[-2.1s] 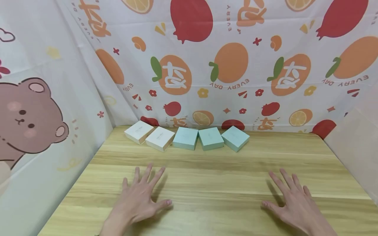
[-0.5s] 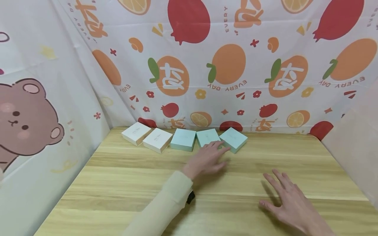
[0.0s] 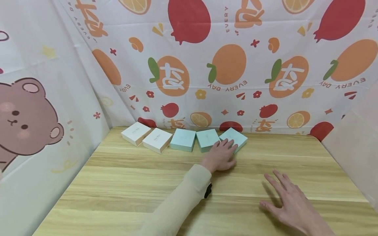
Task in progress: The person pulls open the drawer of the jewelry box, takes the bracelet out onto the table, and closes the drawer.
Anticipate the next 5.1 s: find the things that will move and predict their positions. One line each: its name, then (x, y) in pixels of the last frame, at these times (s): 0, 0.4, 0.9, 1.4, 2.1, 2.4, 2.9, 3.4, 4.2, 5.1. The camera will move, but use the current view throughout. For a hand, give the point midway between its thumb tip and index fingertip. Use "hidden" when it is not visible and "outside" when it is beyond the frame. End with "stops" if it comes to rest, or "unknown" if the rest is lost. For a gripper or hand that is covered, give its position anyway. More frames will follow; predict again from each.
mint green jewelry box: (233, 140) (237, 147) (227, 170) (222, 179) (217, 180) (210, 181) (203, 180) stops
left hand: (228, 154) (230, 164) (217, 193) (209, 194) (207, 184) (200, 185) (195, 184) (199, 184) stops
right hand: (254, 190) (255, 190) (254, 190) (253, 189) (237, 180) (222, 180) (208, 179) (205, 179) (209, 181) (214, 182)

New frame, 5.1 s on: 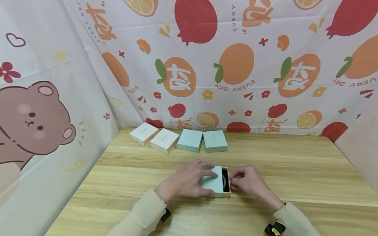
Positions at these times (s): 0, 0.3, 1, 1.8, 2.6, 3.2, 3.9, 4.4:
right hand: (221, 182) (223, 183) (225, 183) (226, 183) (229, 184) (230, 183) stops

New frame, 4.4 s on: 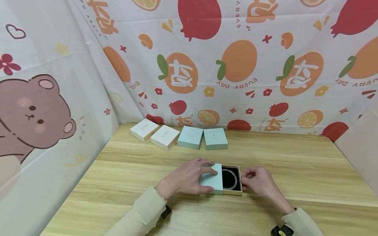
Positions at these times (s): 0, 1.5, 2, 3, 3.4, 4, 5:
translucent bangle bracelet: (229, 179) (230, 179) (231, 179) (233, 178) (234, 178) (242, 175) (283, 159)
right hand: (233, 182) (227, 176) (226, 176) (231, 174) (231, 176) (241, 173) (282, 160)

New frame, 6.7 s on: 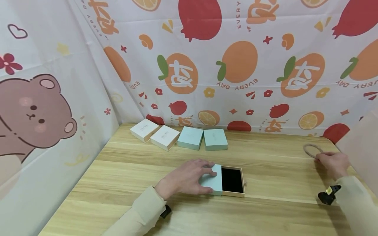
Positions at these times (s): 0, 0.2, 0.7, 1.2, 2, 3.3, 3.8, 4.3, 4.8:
mint green jewelry box: (217, 180) (217, 180) (217, 180) (217, 179) (217, 180) (213, 179) (212, 179) (210, 179) (209, 179)
right hand: (310, 158) (307, 155) (252, 175) (236, 178) (234, 179) (224, 178) (221, 179) (215, 181) (212, 181)

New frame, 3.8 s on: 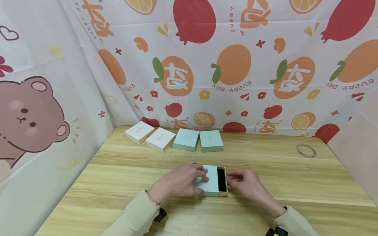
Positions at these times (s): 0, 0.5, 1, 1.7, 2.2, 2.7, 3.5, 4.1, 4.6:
mint green jewelry box: (209, 180) (206, 181) (205, 180) (208, 179) (236, 167) (257, 160) (272, 152) (276, 148) (277, 149)
right hand: (217, 180) (211, 182) (209, 182) (221, 182) (262, 188) (273, 192) (277, 193) stops

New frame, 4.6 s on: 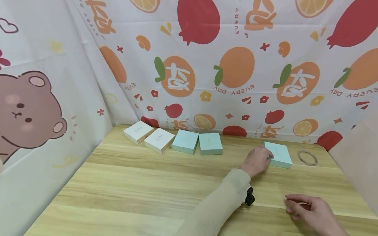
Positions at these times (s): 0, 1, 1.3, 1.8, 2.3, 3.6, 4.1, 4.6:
mint green jewelry box: (211, 144) (211, 144) (211, 144) (211, 145) (208, 170) (203, 185) stops
left hand: (263, 160) (216, 157) (201, 161) (199, 159) (192, 185) (191, 188) stops
right hand: (279, 202) (272, 202) (264, 200) (262, 201) (256, 203) (214, 185) (206, 186) (206, 186)

